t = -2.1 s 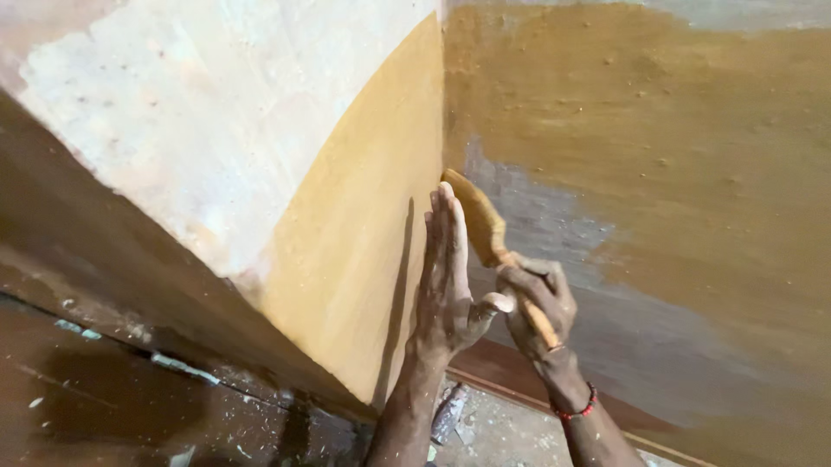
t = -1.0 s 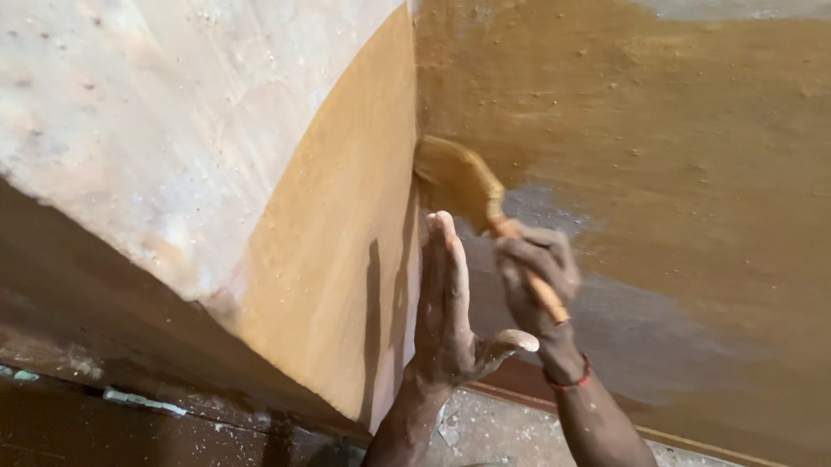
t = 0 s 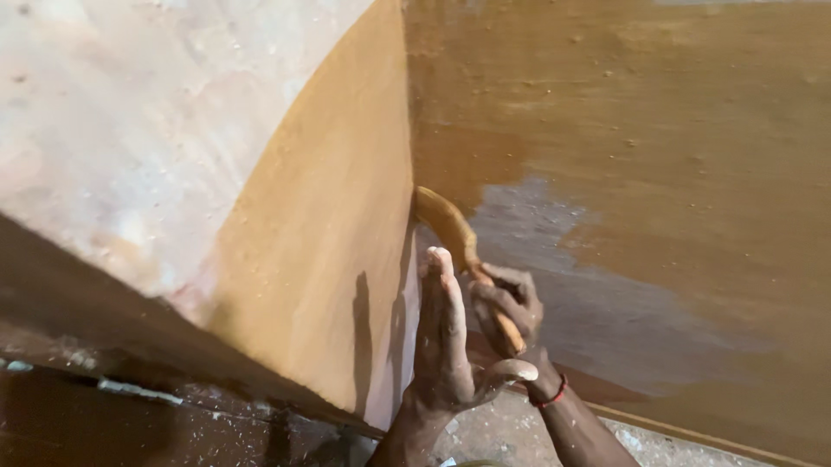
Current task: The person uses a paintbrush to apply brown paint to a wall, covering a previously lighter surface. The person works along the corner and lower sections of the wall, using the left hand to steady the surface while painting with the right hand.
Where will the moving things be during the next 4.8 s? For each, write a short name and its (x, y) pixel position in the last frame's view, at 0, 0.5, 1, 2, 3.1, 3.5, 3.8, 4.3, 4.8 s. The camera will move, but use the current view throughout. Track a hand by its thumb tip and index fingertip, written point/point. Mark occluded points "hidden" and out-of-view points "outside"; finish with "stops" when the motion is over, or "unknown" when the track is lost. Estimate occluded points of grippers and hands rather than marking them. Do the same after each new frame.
wooden-handled paintbrush: (466, 253) (651, 320) (480, 248) (659, 416) (542, 356) (501, 287) (493, 311) (673, 403) (469, 308)
left hand: (529, 379)/(444, 281) (535, 370)/(455, 275) (503, 404)/(441, 296) (626, 403)/(570, 327) (557, 423)/(468, 312) (538, 431)/(457, 326) (546, 434)/(463, 327) (558, 436)/(479, 334) (564, 454)/(488, 344)
right hand: (476, 298)/(479, 289) (599, 351)/(599, 360) (478, 296)/(481, 304) outside (565, 415)/(568, 379) (533, 355)/(536, 322) (521, 363)/(518, 333) (646, 451)/(670, 436) (499, 381)/(498, 348)

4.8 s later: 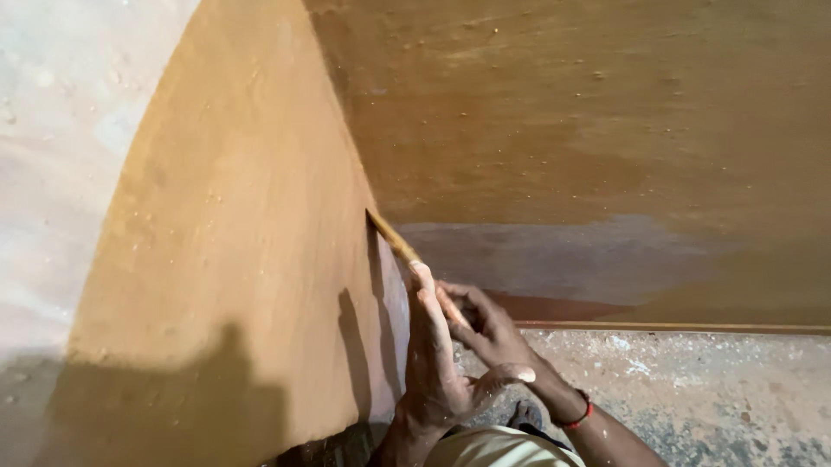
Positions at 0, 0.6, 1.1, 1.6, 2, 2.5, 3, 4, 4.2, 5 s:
wooden-handled paintbrush: (406, 254) (630, 266) (578, 261) (606, 270) (583, 274) (650, 277) (720, 266) (699, 239) (656, 213) (420, 196)
left hand: (518, 380)/(422, 289) (532, 352)/(435, 273) (566, 360)/(471, 274) (586, 361)/(494, 271) (586, 352)/(497, 270) (568, 336)/(481, 261) (548, 332)/(456, 261) (513, 324)/(427, 273) (510, 325)/(426, 274) (475, 357)/(382, 300)
right hand: (451, 321)/(444, 288) (586, 315)/(618, 297) (577, 318)/(580, 290) (583, 323)/(601, 301) (588, 325)/(590, 302) (624, 329)/(643, 305) (694, 321)/(715, 295) (664, 302)/(690, 275) (598, 265)/(635, 244) (457, 255)/(440, 212)

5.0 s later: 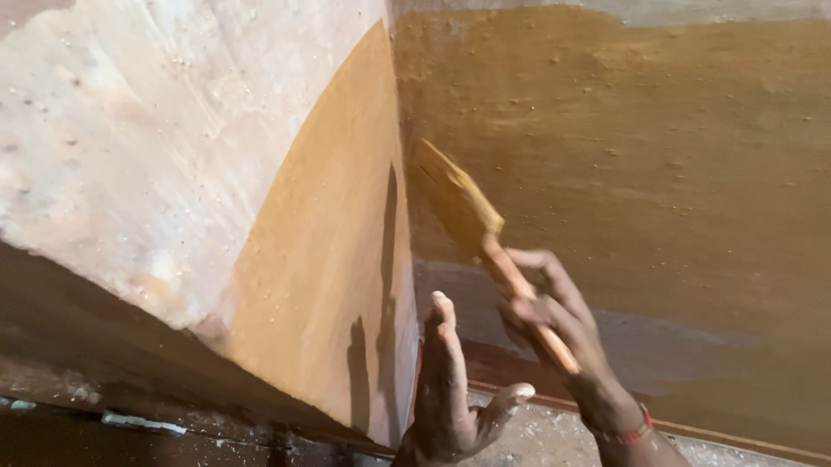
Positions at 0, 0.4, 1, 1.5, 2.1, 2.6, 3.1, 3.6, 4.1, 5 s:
wooden-handled paintbrush: (483, 236) (467, 204) (532, 219) (586, 337) (714, 340) (735, 353) (739, 364) outside (608, 363) (654, 342)
left hand: (523, 394)/(443, 324) (525, 392)/(446, 326) (531, 386)/(455, 324) (588, 391)/(526, 315) unknown
right hand: (513, 293)/(499, 253) (501, 267)/(492, 229) (556, 283)/(548, 249) (618, 404)/(614, 369) (683, 377)/(697, 357) (750, 396)/(748, 377) (723, 403)/(725, 387) (828, 436)/(830, 423) (634, 419)/(634, 386) (678, 398)/(669, 368)

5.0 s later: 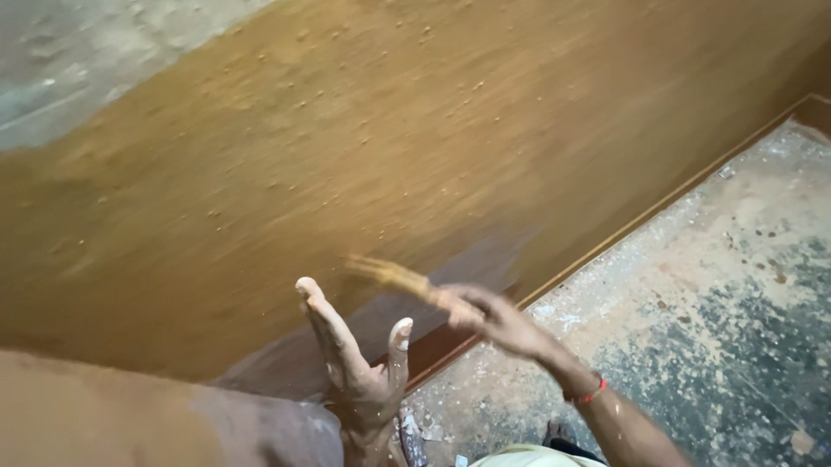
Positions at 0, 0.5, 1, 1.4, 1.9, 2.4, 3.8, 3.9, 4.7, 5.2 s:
wooden-handled paintbrush: (415, 285) (537, 182) (561, 188) (456, 270) (654, 145) (511, 178) (484, 171) (458, 212) (541, 87) outside
left hand: (405, 322)/(312, 297) (410, 310)/(322, 287) (421, 294)/(332, 275) (427, 287)/(343, 260) (423, 286)/(339, 256) (459, 273)/(381, 237) (477, 239)/(399, 205) (486, 229)/(409, 188) (517, 106)/(481, 2) (527, 6)/outside
right hand: (452, 317)/(442, 293) (538, 225)/(547, 200) (561, 225)/(567, 209) (485, 304)/(479, 285) (643, 180)/(647, 168) (540, 219)/(532, 200) (530, 205)/(522, 173) (514, 224)/(502, 198) (605, 108)/(591, 78) outside

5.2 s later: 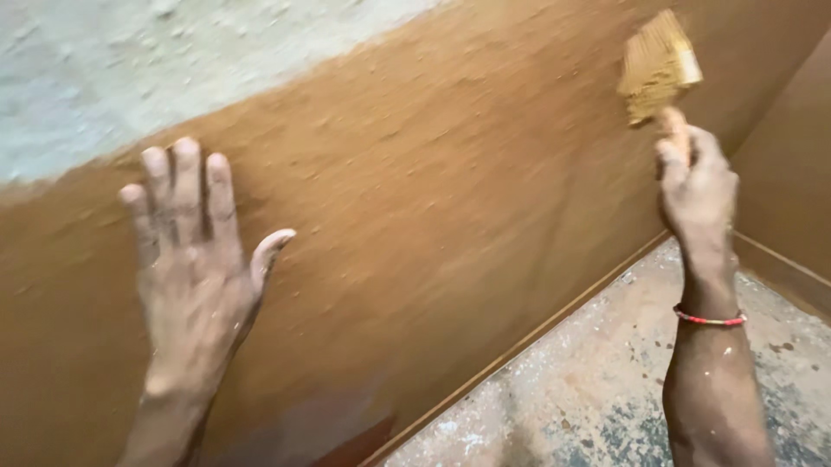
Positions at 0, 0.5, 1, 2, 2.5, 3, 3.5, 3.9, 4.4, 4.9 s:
wooden-handled paintbrush: (663, 92) (425, 191) (630, 82) (487, 265) (637, 181) (490, 272) (686, 90) (488, 188) (689, 28) (549, 73)
left hand: (291, 236)/(208, 151) (317, 207)/(251, 127) (313, 215)/(227, 126) (311, 252)/(245, 167) (340, 245)/(274, 159) (364, 212)/(307, 115) (334, 186)/(270, 85) (389, 142)/(351, 36) (378, 137)/(336, 46) (399, 61)/outside
right hand: (659, 136)/(672, 122) (492, 234)/(475, 202) (637, 146)/(644, 124) (537, 295)/(521, 275) (642, 230)/(643, 207) (559, 285)/(543, 263) (678, 139)/(694, 119) (558, 217)/(540, 191) (684, 84)/(704, 66) (601, 132)/(593, 108)

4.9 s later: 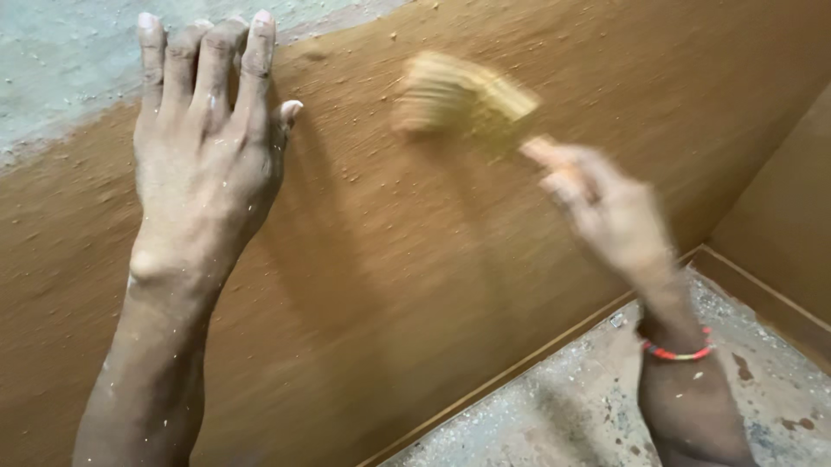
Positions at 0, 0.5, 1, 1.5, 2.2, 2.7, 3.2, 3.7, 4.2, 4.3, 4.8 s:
wooden-handled paintbrush: (508, 119) (591, 83) (641, 93) (438, 249) (537, 222) (559, 235) (470, 305) (683, 205) (522, 314) (549, 268) (650, 185)
left hand: (300, 100)/(259, 18) (255, 97)/(221, 26) (345, 119)/(292, 27) (330, 135)/(263, 58) (390, 300)/(352, 229) (412, 302)/(358, 234) (437, 305)/(380, 233) (438, 297)/(377, 228) (487, 305)/(429, 229) (496, 308)/(440, 232) (473, 294)/(407, 227)
right hand: (559, 188)/(555, 162) (618, 146)/(624, 119) (657, 159)/(664, 135) (500, 291)/(485, 260) (565, 281)/(560, 253) (581, 284)/(574, 258) (526, 336)/(517, 311) (684, 251)/(697, 241) (594, 334)/(580, 313) (615, 311)/(604, 288) (671, 245)/(681, 221)

